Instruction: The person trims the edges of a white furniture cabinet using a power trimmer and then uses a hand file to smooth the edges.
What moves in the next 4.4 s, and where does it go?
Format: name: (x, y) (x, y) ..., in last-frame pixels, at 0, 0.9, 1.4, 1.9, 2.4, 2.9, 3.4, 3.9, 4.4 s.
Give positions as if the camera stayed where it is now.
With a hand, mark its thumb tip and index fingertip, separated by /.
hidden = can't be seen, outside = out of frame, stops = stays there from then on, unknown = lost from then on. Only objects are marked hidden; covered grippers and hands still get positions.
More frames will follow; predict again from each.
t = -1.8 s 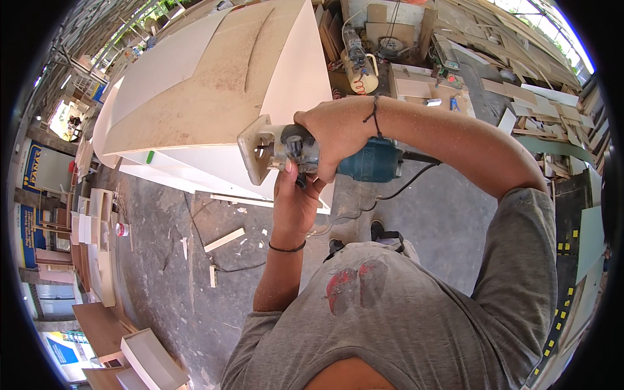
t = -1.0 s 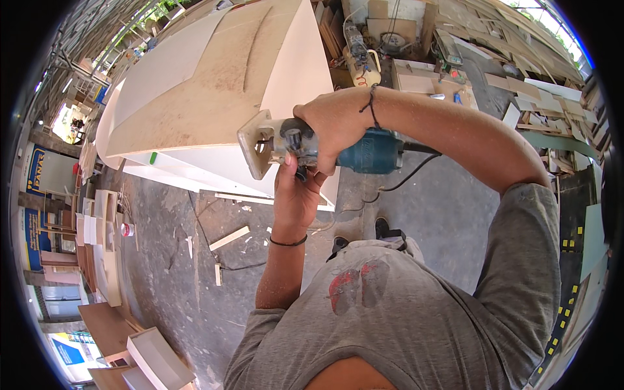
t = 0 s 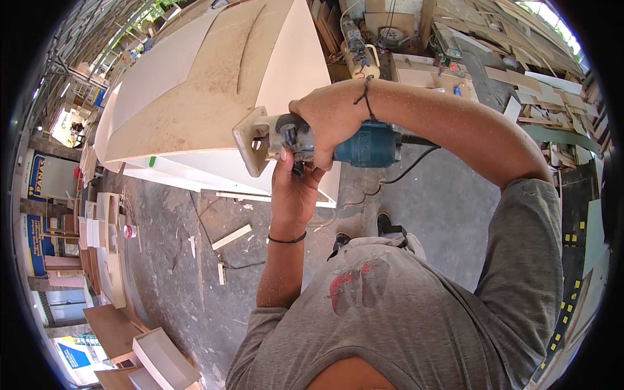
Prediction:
teal corded power trimmer: (322, 143) (323, 148) (323, 151) (319, 147) (318, 149) (315, 157) (371, 210) (463, 192) (514, 163)
left hand: (281, 151)/(295, 131) (284, 156)/(296, 136) (283, 158)/(295, 138) (279, 155)/(292, 133) (275, 157)/(289, 135) (269, 168)/(283, 143) (355, 238)/(352, 195) (456, 221)/(444, 179) (390, 104)/(368, 83)
right hand: (332, 165)/(313, 123) (331, 170)/(313, 130) (332, 172)/(314, 130) (329, 170)/(312, 128) (330, 172)/(312, 129) (326, 182)/(308, 135) (379, 234)/(363, 192) (470, 221)/(448, 187) (526, 179)/(501, 151)

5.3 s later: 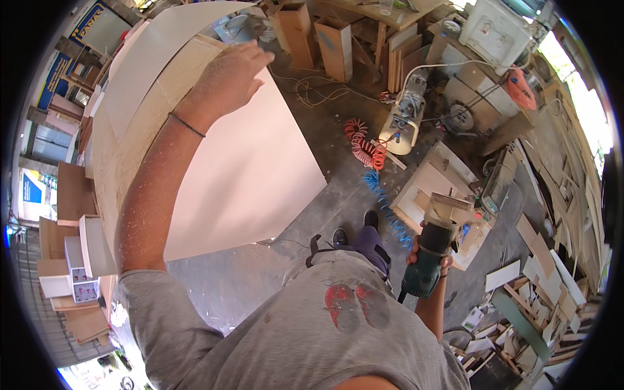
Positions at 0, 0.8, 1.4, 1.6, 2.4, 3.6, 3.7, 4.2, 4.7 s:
teal corded power trimmer: (432, 246) (418, 132) (398, 125) (393, 118) (390, 85) (324, 135) (324, 135) (319, 136) (318, 126)
left hand: (259, 80)/(265, 56) (229, 143)/(220, 109) (239, 142)/(230, 105) (246, 134)/(243, 109) (241, 124)/(242, 106) (311, 122)/(319, 127) (310, 122)/(318, 127) (304, 123)/(314, 125) (300, 111)/(312, 115)
right hand: (444, 265)/(422, 223) (435, 134)/(399, 130) (413, 121)/(380, 130) (408, 115)/(376, 124) (403, 83)/(379, 92) (320, 148)/(307, 132) (320, 149)/(306, 132) (310, 147)/(311, 132) (309, 139)/(303, 130)

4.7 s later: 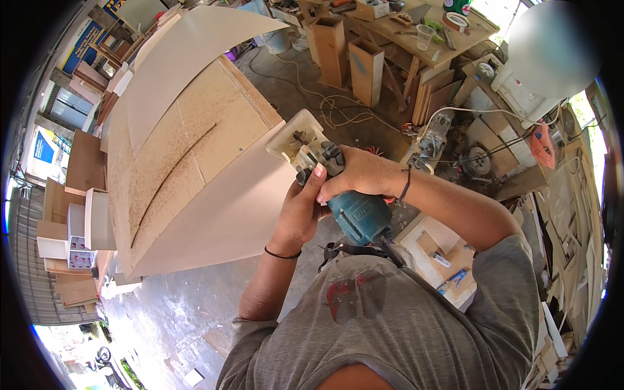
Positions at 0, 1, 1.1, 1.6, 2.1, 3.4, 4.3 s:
teal corded power trimmer: (333, 180) (340, 171) (340, 170) (343, 168) (344, 168) (336, 181) (336, 192)
left hand: (317, 165)/(329, 164) (315, 151)/(333, 152) (316, 150)/(334, 151) (314, 146)/(339, 151) (313, 144)/(341, 149) (321, 167)/(333, 167) (291, 172)/(323, 174)
right hand: (321, 197)/(318, 179) (323, 186)/(326, 170) (321, 187)/(323, 173) (321, 185)/(326, 172) (321, 185)/(324, 171) (325, 198)/(331, 173) (326, 209)/(339, 178)

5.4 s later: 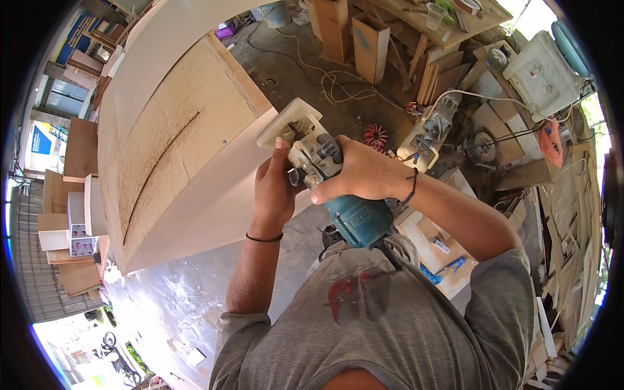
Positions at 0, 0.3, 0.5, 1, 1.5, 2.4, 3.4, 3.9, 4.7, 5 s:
teal corded power trimmer: (330, 177) (331, 178) (333, 178) (331, 181) (333, 185) (329, 192) (326, 197) (323, 197) (319, 198) (318, 199)
left hand: (271, 137)/(307, 144) (258, 140)/(305, 145) (259, 144)/(305, 146) (264, 151)/(306, 152) (270, 155)/(306, 156) (274, 166)/(303, 165) (280, 172)/(298, 172) (281, 173)/(298, 174) (282, 176)/(296, 176) (283, 179)/(297, 179)
right hand: (318, 195)/(323, 171) (319, 202)/(328, 159) (320, 197)/(331, 161) (320, 201)/(333, 163) (322, 202)/(334, 165) (323, 207)/(330, 175) (319, 209)/(328, 185) (317, 209)/(325, 187) (313, 208)/(321, 190) (312, 209)/(319, 191)

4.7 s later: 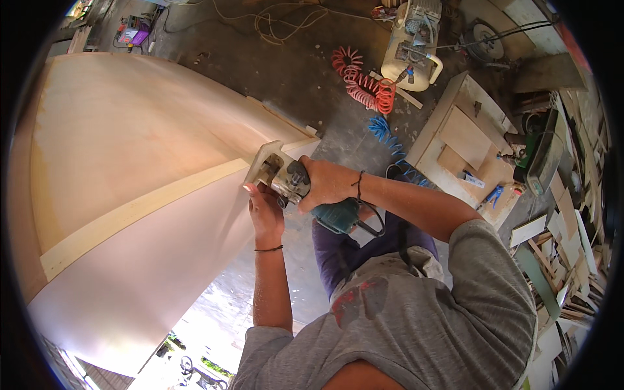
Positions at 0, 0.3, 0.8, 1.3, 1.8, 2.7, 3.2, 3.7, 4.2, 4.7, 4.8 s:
teal corded power trimmer: (306, 188) (305, 187) (306, 187) (310, 182) (316, 172) (319, 164) (332, 154) (340, 142) (348, 155) (332, 167) (327, 168)
left hand: (244, 184)/(266, 165) (247, 184)/(269, 168) (253, 183)/(273, 167) (260, 178)/(275, 165) (272, 170)/(288, 158) (285, 161)/(298, 155) (308, 167)/(298, 162) (286, 166)/(287, 153) (302, 169)/(296, 165) (286, 172)/(274, 162) (285, 170)/(274, 156)
right hand: (303, 211)/(305, 174) (302, 209)/(304, 174) (304, 204)/(304, 172) (306, 195)/(302, 168) (314, 185)/(308, 161) (319, 176)/(315, 154) (329, 164)/(327, 150) (335, 148)/(334, 134) (346, 166)/(338, 150) (332, 182)/(320, 164) (326, 182)/(315, 163)

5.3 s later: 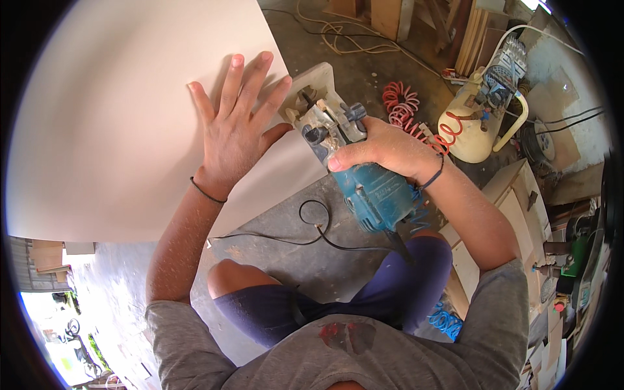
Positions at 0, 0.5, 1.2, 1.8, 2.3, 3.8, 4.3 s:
teal corded power trimmer: (351, 156) (346, 146) (346, 153) (342, 167) (341, 174) (336, 191) (332, 195)
left hand: (284, 130)/(288, 82) (275, 113)/(284, 83) (279, 119)/(290, 93) (278, 141)/(296, 117) (279, 150)/(300, 129) (291, 184)/(304, 162) (301, 196)/(306, 167)
right hand: (330, 165)/(328, 141) (323, 150)/(327, 139) (324, 161)/(328, 145) (326, 177)/(323, 157) (328, 185)/(325, 163) (328, 199)/(332, 179) (326, 202)/(332, 185)

